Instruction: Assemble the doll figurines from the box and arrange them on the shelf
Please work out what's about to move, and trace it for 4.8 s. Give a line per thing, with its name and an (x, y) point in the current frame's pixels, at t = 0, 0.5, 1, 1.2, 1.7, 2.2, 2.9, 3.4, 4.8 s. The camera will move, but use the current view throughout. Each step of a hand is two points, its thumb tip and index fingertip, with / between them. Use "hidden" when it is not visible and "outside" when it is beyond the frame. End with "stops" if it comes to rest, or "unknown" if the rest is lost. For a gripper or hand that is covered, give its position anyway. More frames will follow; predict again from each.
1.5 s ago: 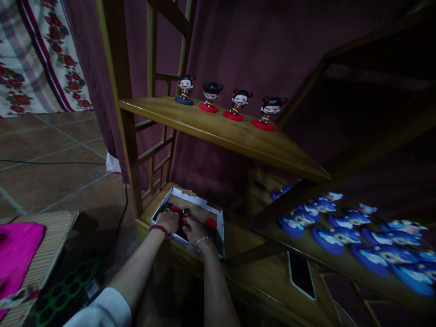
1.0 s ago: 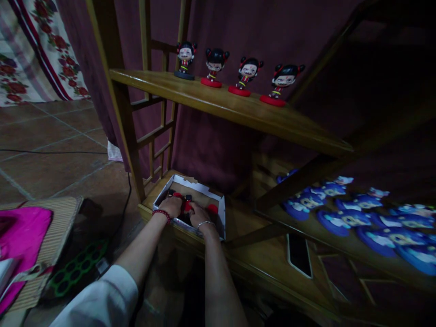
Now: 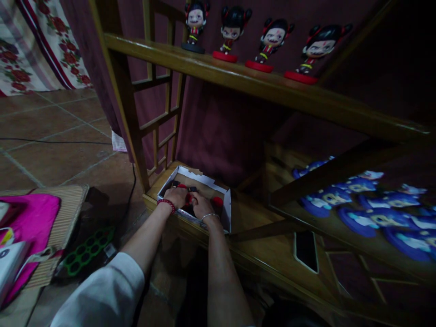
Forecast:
black-haired doll figure: hidden hidden hidden hidden hidden hidden (200, 190) (201, 189) (209, 192)
left hand: (184, 200)/(185, 198) (188, 190)/(193, 188) (185, 191)/(189, 191) (181, 196)/(186, 194) (184, 194)/(187, 192) (193, 200)/(193, 198) (196, 190)/(198, 188) (196, 188)/(197, 188) (187, 201)/(187, 195)
right hand: (193, 200)/(188, 193) (197, 195)/(194, 186) (200, 193)/(196, 186) (201, 199)/(198, 192) (204, 200)/(201, 194) (204, 202)/(203, 197) (200, 196)/(200, 185) (200, 189)/(200, 184) (204, 190)/(205, 186)

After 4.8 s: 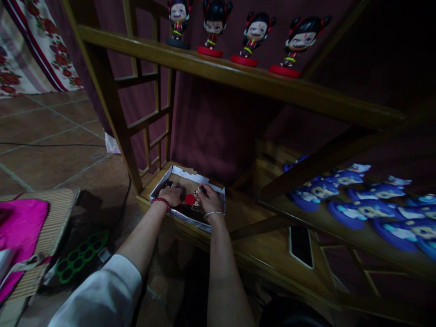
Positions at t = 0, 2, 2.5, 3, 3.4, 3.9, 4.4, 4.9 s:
black-haired doll figure: (202, 191) hidden (195, 203) stops
black-haired doll figure: hidden hidden (204, 199) (209, 193) (207, 190) (208, 189) (205, 201) hidden

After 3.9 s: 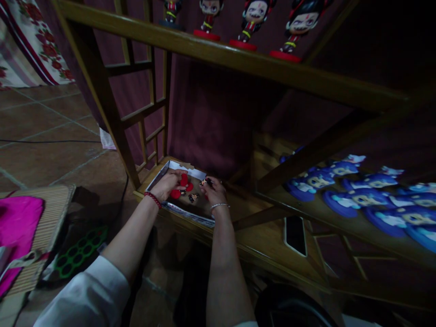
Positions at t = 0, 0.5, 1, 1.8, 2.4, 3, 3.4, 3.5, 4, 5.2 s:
black-haired doll figure: (193, 198) (193, 198) (193, 198) (192, 198) (197, 181) (198, 179) (198, 177) (197, 178) (196, 178) (191, 222)
round red doll base: (184, 179) (181, 180) (182, 179) (180, 179) (184, 179) (187, 180) (188, 179) (187, 179) (188, 179) (184, 208)
black-haired doll figure: (206, 183) (203, 195) hidden hidden hidden hidden hidden hidden hidden hidden
left hand: (184, 179)/(189, 173) (182, 180)/(186, 175) (182, 180)/(185, 175) (182, 179)/(185, 174) (183, 181)/(188, 174) (186, 181)/(191, 174) (187, 180)/(192, 173) (187, 180)/(192, 173) (188, 180)/(193, 172) (186, 209)/(188, 196)
right hand: (203, 182)/(206, 178) (196, 201)/(195, 197) (192, 201)/(193, 197) (192, 199)/(194, 197) (196, 180)/(198, 178) (197, 177)/(200, 177) (197, 177)/(199, 172) (196, 178)/(198, 172) (194, 180)/(196, 173) (193, 206)/(190, 194)

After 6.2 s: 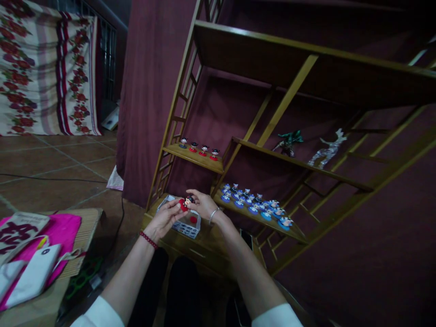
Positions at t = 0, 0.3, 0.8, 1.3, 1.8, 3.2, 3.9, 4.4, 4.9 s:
black-haired doll figure: (187, 202) (187, 192) (187, 189) (187, 188) (184, 181) (189, 170) (190, 154) (188, 148) (185, 144)
round red doll base: (183, 205) (183, 196) (183, 194) (185, 191) (182, 185) (186, 175) (187, 157) (186, 151) (183, 149)
left hand: (182, 206)/(184, 201) (182, 198)/(184, 194) (183, 196)/(184, 191) (184, 194)/(184, 189) (180, 188)/(181, 182) (184, 176)/(182, 172) (182, 160)/(183, 156) (177, 158)/(184, 152) (175, 157)/(182, 150)
right hand: (188, 205)/(185, 194) (187, 197)/(184, 191) (186, 194)/(184, 191) (187, 191)/(183, 187) (186, 187)/(184, 175) (185, 180)/(186, 166) (186, 161)/(189, 149) (184, 155)/(188, 144) (180, 153)/(186, 143)

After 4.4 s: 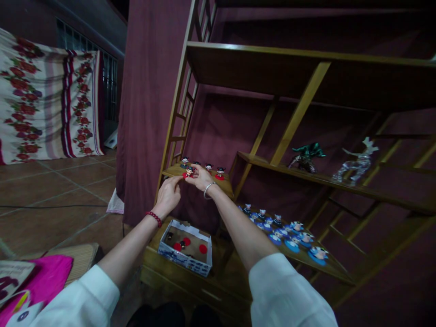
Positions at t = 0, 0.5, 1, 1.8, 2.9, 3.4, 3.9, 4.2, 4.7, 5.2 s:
black-haired doll figure: (189, 172) (185, 166) (182, 165) stops
round red doll base: (187, 176) (183, 172) (180, 170) stops
left hand: (177, 186)/(184, 178) (175, 183)/(182, 174) (179, 178)/(181, 169) (183, 179)/(182, 172) (183, 179)/(180, 171) (183, 179)/(180, 171) (183, 179)/(180, 171) (183, 180)/(181, 171) (182, 180)/(179, 171) (179, 187)/(178, 173)
right hand: (185, 179)/(189, 166) (181, 176)/(187, 163) (179, 173)/(182, 162) (184, 172)/(182, 164) stops

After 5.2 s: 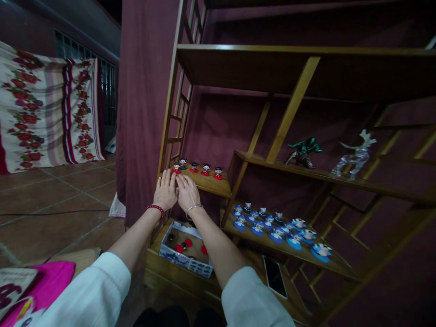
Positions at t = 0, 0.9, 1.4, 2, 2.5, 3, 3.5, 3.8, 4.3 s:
left hand: (177, 188)/(175, 174) (174, 197)/(175, 178) (195, 182)/(195, 175) (198, 174)/(198, 175) stops
right hand: (179, 188)/(176, 176) (186, 184)/(183, 174) (199, 164)/(198, 158) (194, 169)/(192, 162) stops

